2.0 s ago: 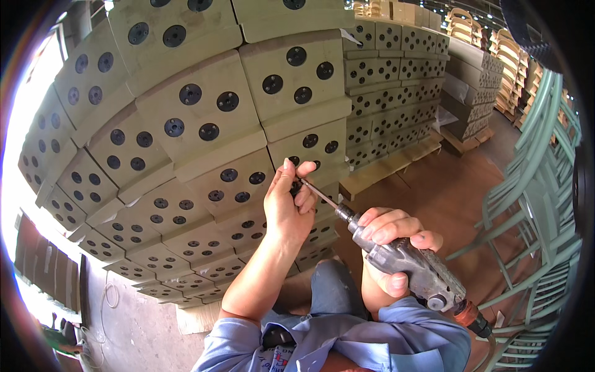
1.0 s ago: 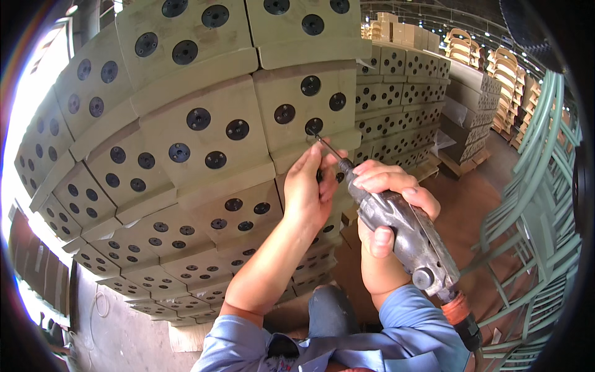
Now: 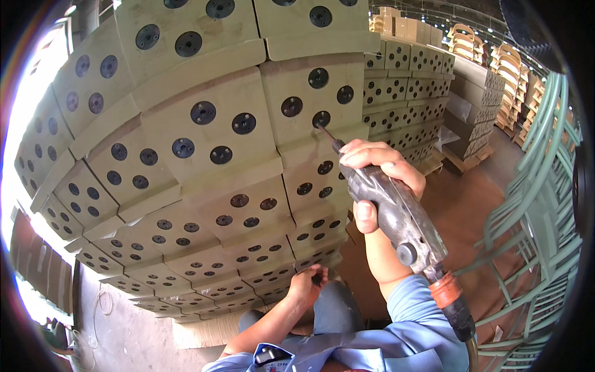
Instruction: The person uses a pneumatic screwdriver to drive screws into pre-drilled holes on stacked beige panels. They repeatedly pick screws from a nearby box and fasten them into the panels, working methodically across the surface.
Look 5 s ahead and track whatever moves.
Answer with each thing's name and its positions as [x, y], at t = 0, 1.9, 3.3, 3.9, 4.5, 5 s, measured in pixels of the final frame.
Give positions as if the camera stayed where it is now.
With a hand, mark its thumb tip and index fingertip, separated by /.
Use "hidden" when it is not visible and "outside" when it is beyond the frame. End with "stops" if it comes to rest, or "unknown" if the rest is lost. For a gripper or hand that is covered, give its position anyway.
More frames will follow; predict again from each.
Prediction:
grey pneumatic screwdriver: [395, 212] [437, 257] [404, 199] [434, 312] [433, 298] [449, 261]
handful of black screws: [316, 278] hidden [315, 259] [306, 225] [325, 208] [351, 149]
left hand: [314, 267]/[319, 265] [332, 136]/[339, 145] [312, 242]/[317, 244] [298, 202]/[306, 203] [319, 184]/[327, 190] [352, 130]/[363, 128]
right hand: [355, 204]/[391, 167] [404, 268]/[458, 221] [366, 183]/[398, 154] [411, 331]/[442, 287] [404, 310]/[439, 273] [421, 276]/[465, 226]

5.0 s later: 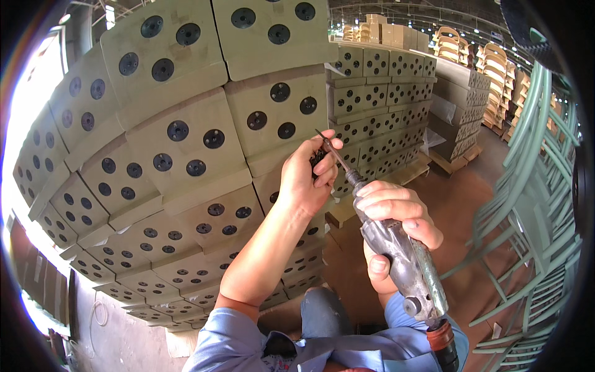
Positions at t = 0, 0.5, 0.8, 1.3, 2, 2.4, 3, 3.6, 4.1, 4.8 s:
grey pneumatic screwdriver: [402, 260] [403, 203] [406, 215] [405, 187] [414, 178] [399, 167] [424, 216] [433, 261] [424, 251] [413, 174]
handful of black screws: [317, 157] [320, 171] [313, 185] [312, 202] [314, 209] [306, 211] [291, 194] [308, 168] [304, 162] [320, 154]
left hand: [317, 139]/[328, 136] [318, 150]/[329, 148] [312, 164]/[323, 163] [311, 180]/[323, 181] [314, 185]/[325, 189] [306, 187]/[318, 192] [284, 162]/[302, 168] [296, 134]/[312, 148] [298, 128]/[311, 143] [317, 129]/[333, 131]
right hand: [374, 275]/[416, 225] [359, 204]/[407, 158] [372, 216]/[418, 171] [367, 187]/[397, 148] [380, 169]/[405, 136] [363, 155]/[388, 130] [403, 231]/[436, 174] [409, 284]/[457, 233] [399, 272]/[443, 223] [373, 175]/[411, 130]

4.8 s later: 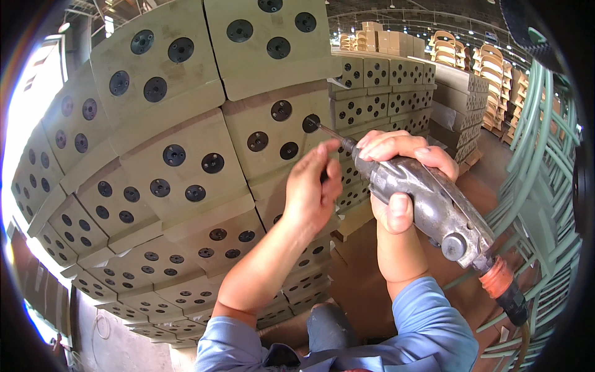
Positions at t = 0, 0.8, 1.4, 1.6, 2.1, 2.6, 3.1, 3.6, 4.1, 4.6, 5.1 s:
grey pneumatic screwdriver: [428, 203] [396, 189] [404, 312] [392, 321] [377, 329] [382, 329] [387, 331] [397, 338] [363, 291] [343, 277] [335, 242]
handful of black screws: [324, 175] [311, 296] [306, 332] [310, 335] [268, 301] [266, 300] [266, 269] [268, 230] [271, 182] [287, 245] [285, 284]
left hand: [320, 148]/[337, 149] [293, 293]/[301, 294] [305, 323]/[306, 322] [307, 325]/[308, 325] [267, 282]/[274, 280] [261, 277]/[273, 283] [268, 270]/[276, 277] [277, 232]/[285, 232] [263, 157]/[278, 150] [282, 224]/[295, 221] [282, 272]/[290, 271]
right hand: [384, 204]/[426, 154] [349, 172]/[375, 132] [389, 326]/[417, 278] [381, 336]/[404, 290] [365, 349]/[376, 305] [365, 348]/[374, 308] [365, 349]/[375, 311] [366, 353]/[390, 319] [309, 291]/[356, 239] [291, 274]/[323, 211] [284, 228]/[309, 191]

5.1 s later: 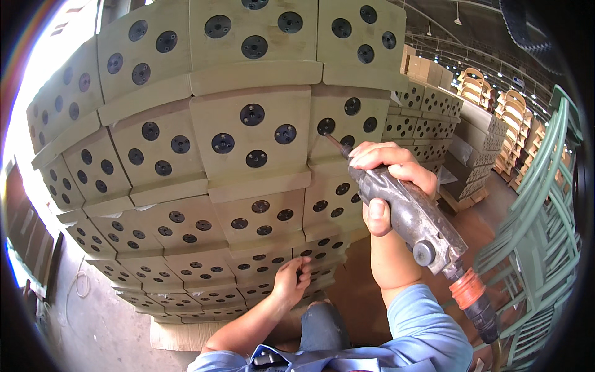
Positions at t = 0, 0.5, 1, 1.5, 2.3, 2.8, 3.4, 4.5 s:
grey pneumatic screwdriver: [411, 214] [407, 233] [419, 319] [419, 327] [421, 322] [447, 237] [421, 213] [437, 317]
handful of black screws: [299, 273] [299, 275] [299, 277] [307, 244] [316, 239] [340, 159] [328, 269] [307, 242]
left hand: [298, 261]/[306, 261] [297, 305]/[297, 303] [296, 262]/[304, 263] [298, 218]/[311, 215] [309, 211]/[321, 217] [334, 133]/[347, 134] [330, 256]/[336, 254] [301, 233]/[308, 225]
right hand: [367, 199]/[400, 170] [371, 229]/[412, 187] [404, 339]/[434, 296] [392, 346]/[418, 311] [391, 336]/[422, 302] [410, 246]/[452, 186] [376, 208]/[412, 167] [419, 336]/[454, 291]

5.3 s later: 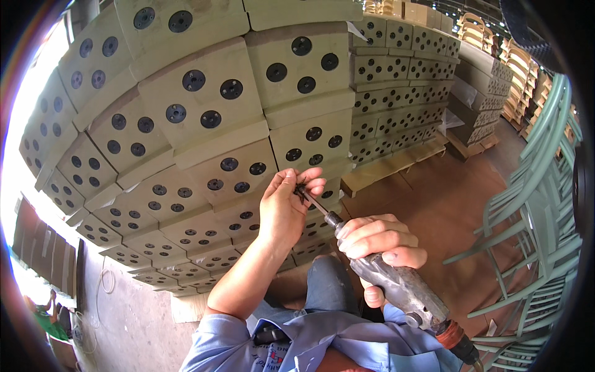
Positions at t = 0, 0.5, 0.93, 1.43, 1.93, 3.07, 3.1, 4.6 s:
grey pneumatic screwdriver: [395, 282] [413, 260] [453, 140] [430, 133] [422, 120] [398, 100] [399, 103] [442, 161]
handful of black screws: [300, 192] [316, 163] [315, 177] [308, 197] [307, 217] [305, 218] [302, 214] [316, 84]
left hand: [288, 171]/[298, 174] [302, 142]/[316, 143] [310, 165]/[316, 160] [307, 184]/[312, 178] [308, 207]/[313, 200] [302, 202]/[305, 202] [301, 196]/[303, 196] [308, 57]/[324, 55]
right hand: [363, 297]/[386, 259] [379, 274]/[419, 228] [415, 135]/[451, 70] [382, 125]/[423, 65] [378, 125]/[416, 63] [353, 87]/[377, 42] [357, 96]/[383, 47] [416, 208]/[463, 120]

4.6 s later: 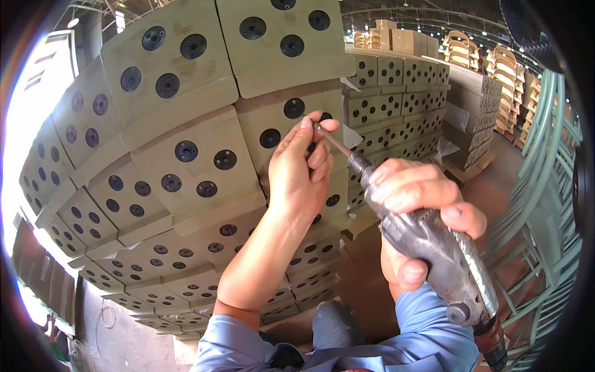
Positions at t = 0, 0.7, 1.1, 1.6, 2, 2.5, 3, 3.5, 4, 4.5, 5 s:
grey pneumatic screwdriver: [435, 256] [410, 210] [414, 176] [395, 162] [425, 237] [410, 252] [381, 295] [382, 305] [354, 351] [317, 371] [234, 348]
handful of black screws: [311, 150] [312, 141] [337, 227] hidden hidden hidden hidden hidden [255, 292] [239, 262] [234, 221]
left hand: [302, 121]/[318, 117] [303, 114]/[314, 110] [339, 211]/[348, 205] [306, 278]/[310, 274] [295, 319]/[296, 317] [292, 317]/[296, 318] [298, 317]/[304, 320] [276, 294]/[280, 294] [243, 270]/[255, 274] [229, 235]/[246, 234] [220, 195]/[237, 183]
right hand: [407, 298]/[460, 214] [371, 226]/[415, 138] [350, 154]/[391, 111] [337, 143]/[368, 103] [383, 226]/[416, 162] [382, 253]/[398, 236] [358, 297]/[367, 284] [370, 315]/[372, 285] [340, 367]/[353, 328] outside/[321, 343] [214, 323]/[207, 313]

